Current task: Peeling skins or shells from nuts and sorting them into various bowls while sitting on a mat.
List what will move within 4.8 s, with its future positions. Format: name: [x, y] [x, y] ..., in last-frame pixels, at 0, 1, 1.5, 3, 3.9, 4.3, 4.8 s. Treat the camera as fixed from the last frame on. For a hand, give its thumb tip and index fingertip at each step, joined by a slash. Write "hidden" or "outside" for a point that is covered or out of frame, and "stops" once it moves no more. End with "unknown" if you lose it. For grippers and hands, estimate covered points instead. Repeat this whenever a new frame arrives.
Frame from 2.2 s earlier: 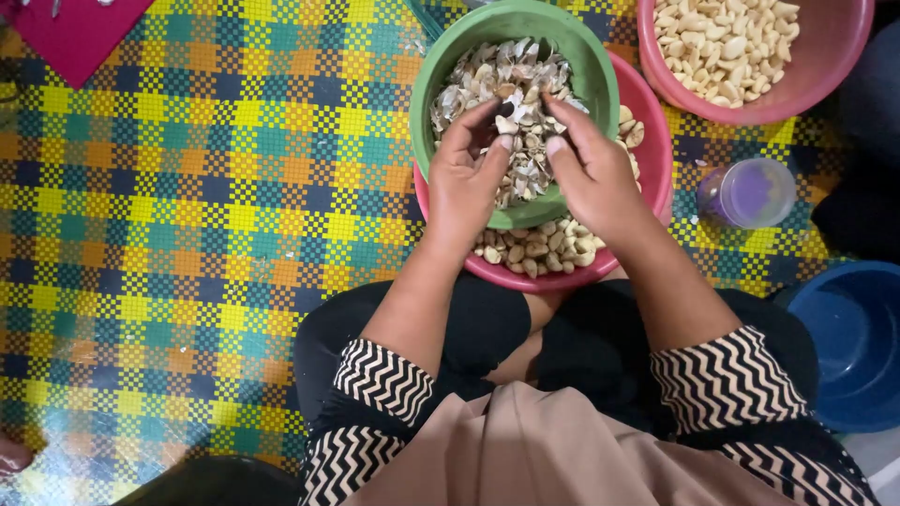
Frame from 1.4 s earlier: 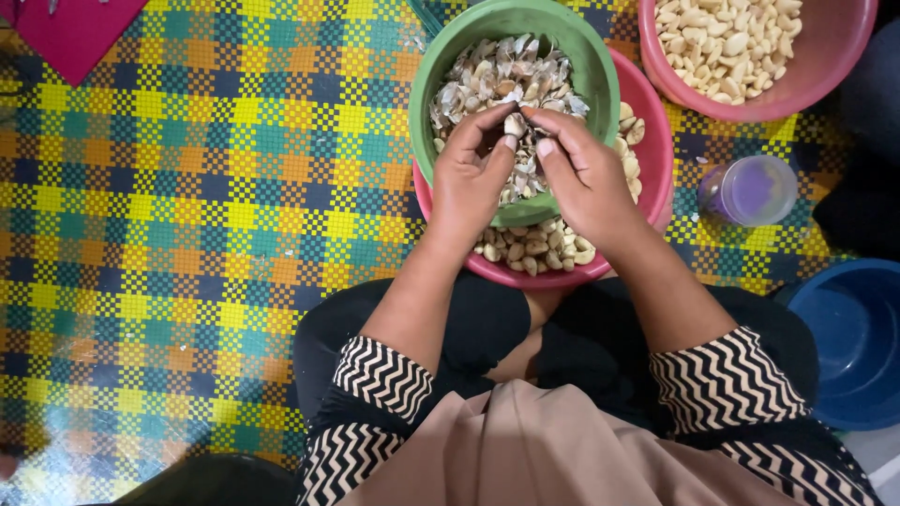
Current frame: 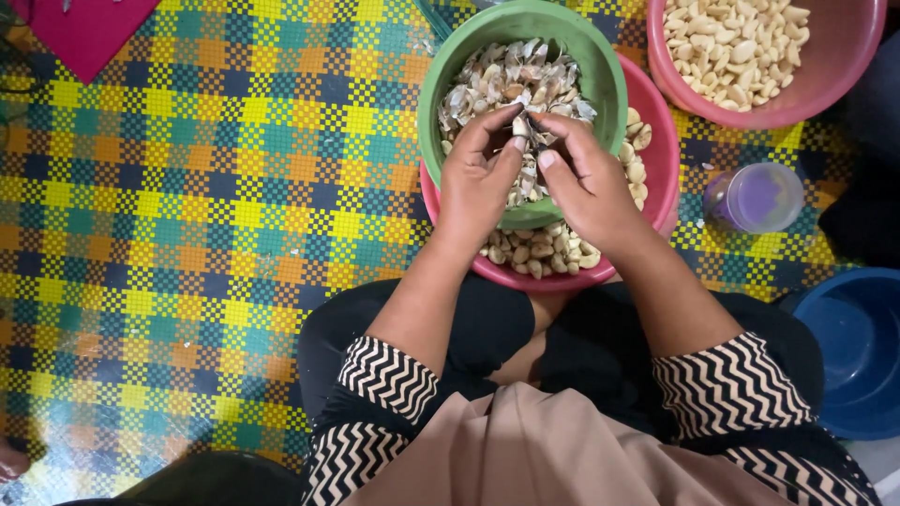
red-handled peeling tool: [537, 135] [561, 120] [541, 130] [551, 115] [550, 120] [568, 120] [539, 137]
left hand: [517, 144]/[517, 106] [513, 141]/[509, 102] [514, 141]/[507, 104] [505, 130]/[492, 102] [515, 139]/[502, 109] [516, 136]/[502, 102] [525, 139]/[515, 100]
right hand: [551, 161]/[537, 120] [568, 139]/[554, 102] [547, 152]/[535, 105] [564, 131]/[548, 98] [562, 135]/[543, 101] [556, 137]/[558, 100] [545, 156]/[539, 108]

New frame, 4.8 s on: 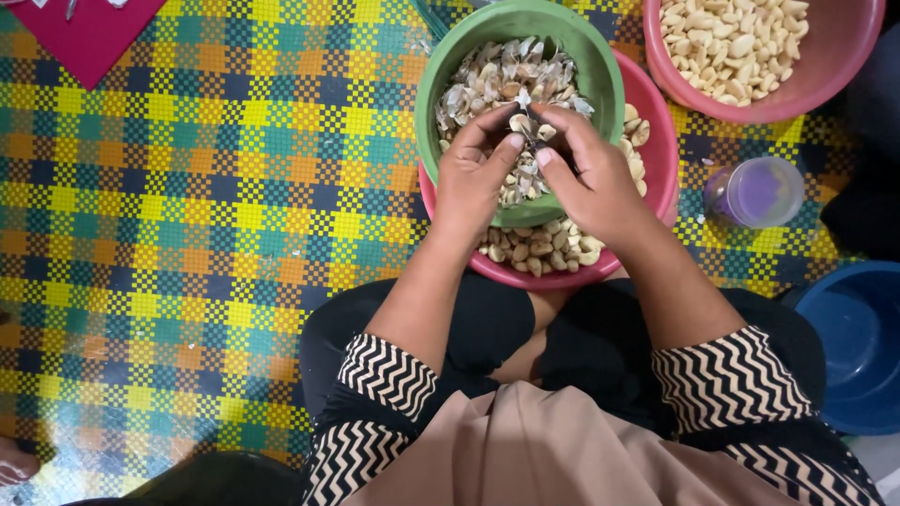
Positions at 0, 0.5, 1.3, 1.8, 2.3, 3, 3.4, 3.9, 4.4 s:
green plastic bowl: [520, 114] [520, 114] [520, 114] [520, 114] [520, 114] [520, 114] [520, 114] [514, 116] [500, 120]
red-handled peeling tool: [537, 139] [538, 137] [554, 108] [537, 138] [538, 134] [555, 117] [545, 125] [582, 102] [592, 88]
pale nut: [519, 124] [519, 124] [509, 121] [512, 123] [512, 124] [515, 125] [501, 122] [511, 174] hidden
left hand: [524, 141]/[513, 103] [527, 144]/[518, 109] [505, 137]/[501, 102] [502, 133]/[504, 104] [505, 138]/[507, 102] [503, 139]/[506, 102] [495, 132]/[494, 100] [508, 183]/[522, 152] [510, 79]/[500, 33]
right hand: [543, 157]/[537, 110] [544, 155]/[536, 113] [558, 141]/[556, 96] [542, 162]/[532, 119] [545, 159]/[536, 116] [565, 137]/[551, 100] [555, 146]/[537, 112] [590, 117]/[579, 86] [605, 112]/[590, 79]

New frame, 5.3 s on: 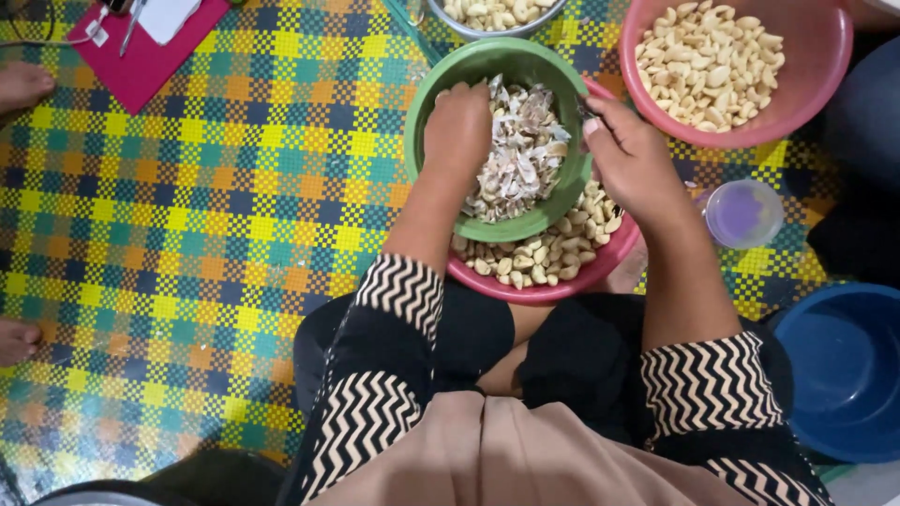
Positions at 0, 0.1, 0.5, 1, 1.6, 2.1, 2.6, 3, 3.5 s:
red-handled peeling tool: [586, 112] [587, 110] [566, 117] [554, 139] [542, 152] [530, 160] [529, 159] [552, 147] [565, 145]
pale nut: hidden hidden [489, 134] [488, 149] [499, 140] [509, 149] [512, 156] [524, 203] hidden
left hand: [478, 107]/[479, 102] [478, 110]/[479, 105] [486, 146]/[478, 114] [478, 154]/[480, 128] [485, 152]/[489, 118] [507, 158]/[504, 128] [509, 166]/[505, 137] [515, 217]/[528, 183] [583, 305]/[585, 283]
right hand: [595, 132]/[582, 101] [596, 131]/[581, 101] [573, 135]/[556, 116] [569, 152]/[555, 125] [552, 171]/[538, 129] [537, 176]/[525, 136] [537, 171]/[524, 139] [556, 159]/[549, 114] [543, 156]/[551, 154]

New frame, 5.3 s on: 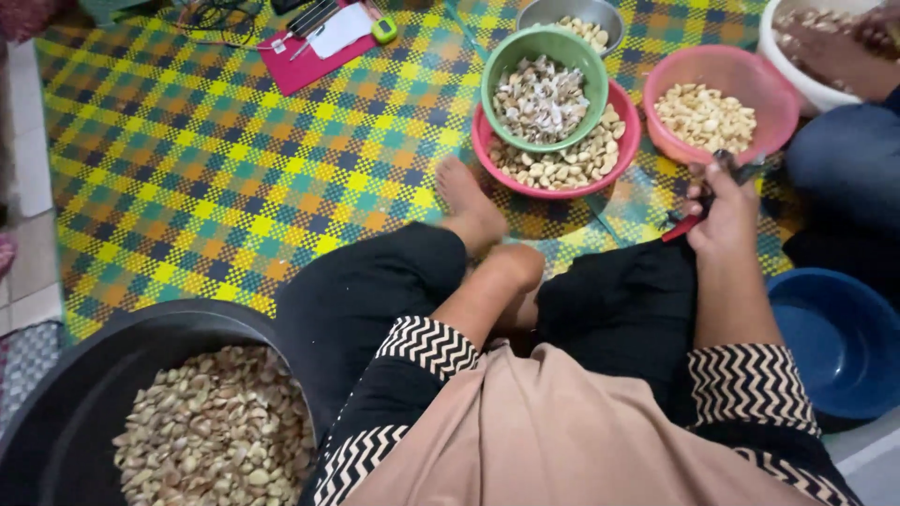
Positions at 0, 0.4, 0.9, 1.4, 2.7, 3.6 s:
green plastic bowl: [544, 89] [544, 89] [544, 89] [501, 127] [502, 143] [505, 145]
red basin of peeled nuts: [557, 143] [557, 143] [532, 113] [506, 150] [497, 135] [497, 135]
red-handled peeling tool: [710, 194] [688, 217] [667, 196] [623, 141] [573, 131] [571, 134]
handful of papery skins: hidden hidden hidden hidden [500, 132] [483, 113]
left hand: [529, 276]/[527, 275] [518, 246]/[530, 223] [533, 194]/[537, 191] [485, 235]/[487, 227] [522, 135]/[516, 102] [475, 92]/[485, 100]
right hand: [719, 166]/[725, 156] [695, 184]/[703, 171] [660, 171]/[667, 160] [602, 131]/[608, 114] [556, 135]/[572, 118] [561, 144]/[569, 124]

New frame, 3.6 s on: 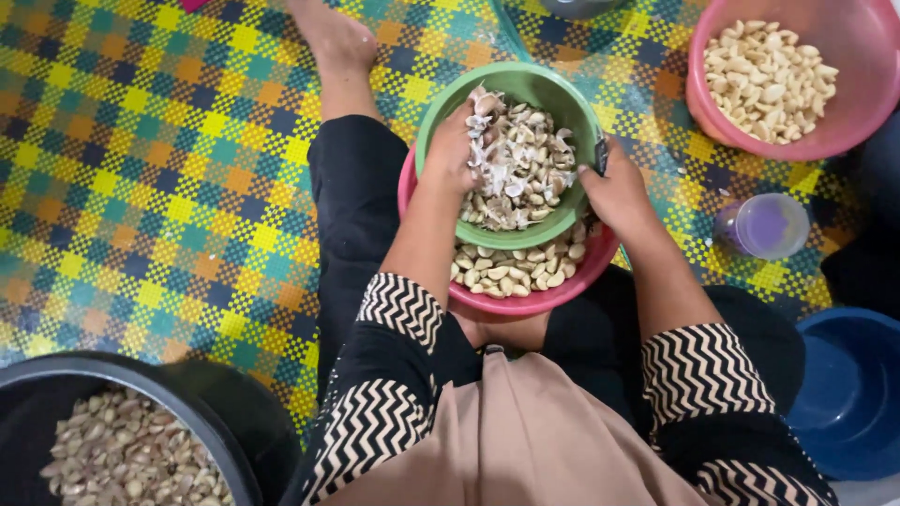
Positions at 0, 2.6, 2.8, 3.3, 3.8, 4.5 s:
green plastic bowl: [509, 156] [540, 122] stops
red-handled peeling tool: [600, 157] hidden hidden hidden [710, 118] [664, 137]
large black tub of unpeeled nuts: [120, 450] [120, 450] [120, 450] [120, 450] [120, 450] [157, 416]

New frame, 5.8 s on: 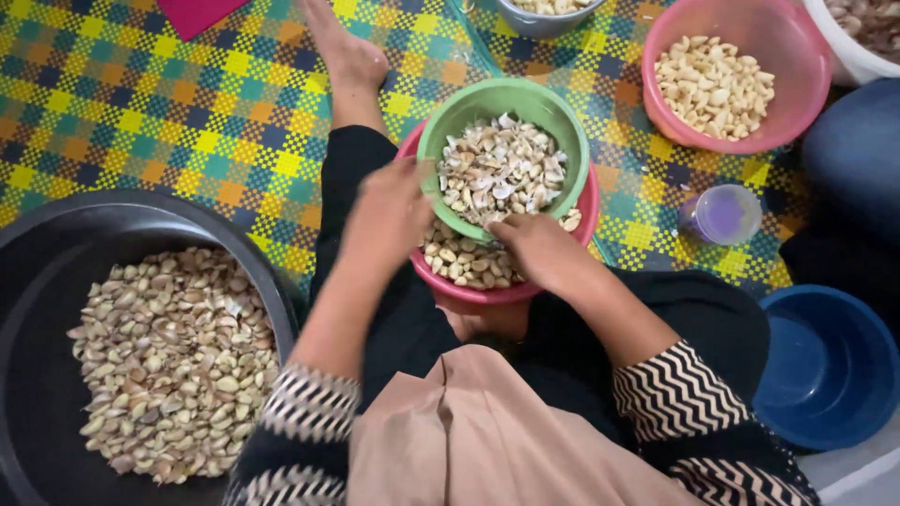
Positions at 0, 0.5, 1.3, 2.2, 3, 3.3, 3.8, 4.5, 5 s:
red-handled peeling tool: [601, 178] [641, 178] [614, 172] [544, 179] [508, 176] [511, 176] [523, 175] [513, 178] [514, 179]
left hand: [429, 198]/[434, 164] [521, 196]/[532, 182] [514, 176]/[516, 174] [491, 198]/[492, 173] [495, 187]/[490, 164] [498, 190]/[493, 168] [492, 190]/[488, 168] [500, 188]/[494, 163] [500, 193]/[496, 168]
right hand: [517, 249]/[497, 233] [623, 181]/[621, 149] [600, 172]/[598, 145] [553, 167]/[536, 153] [513, 191]/[504, 156] [512, 189]/[503, 159] [532, 185]/[517, 163] [515, 196]/[508, 163] [520, 192]/[510, 170]

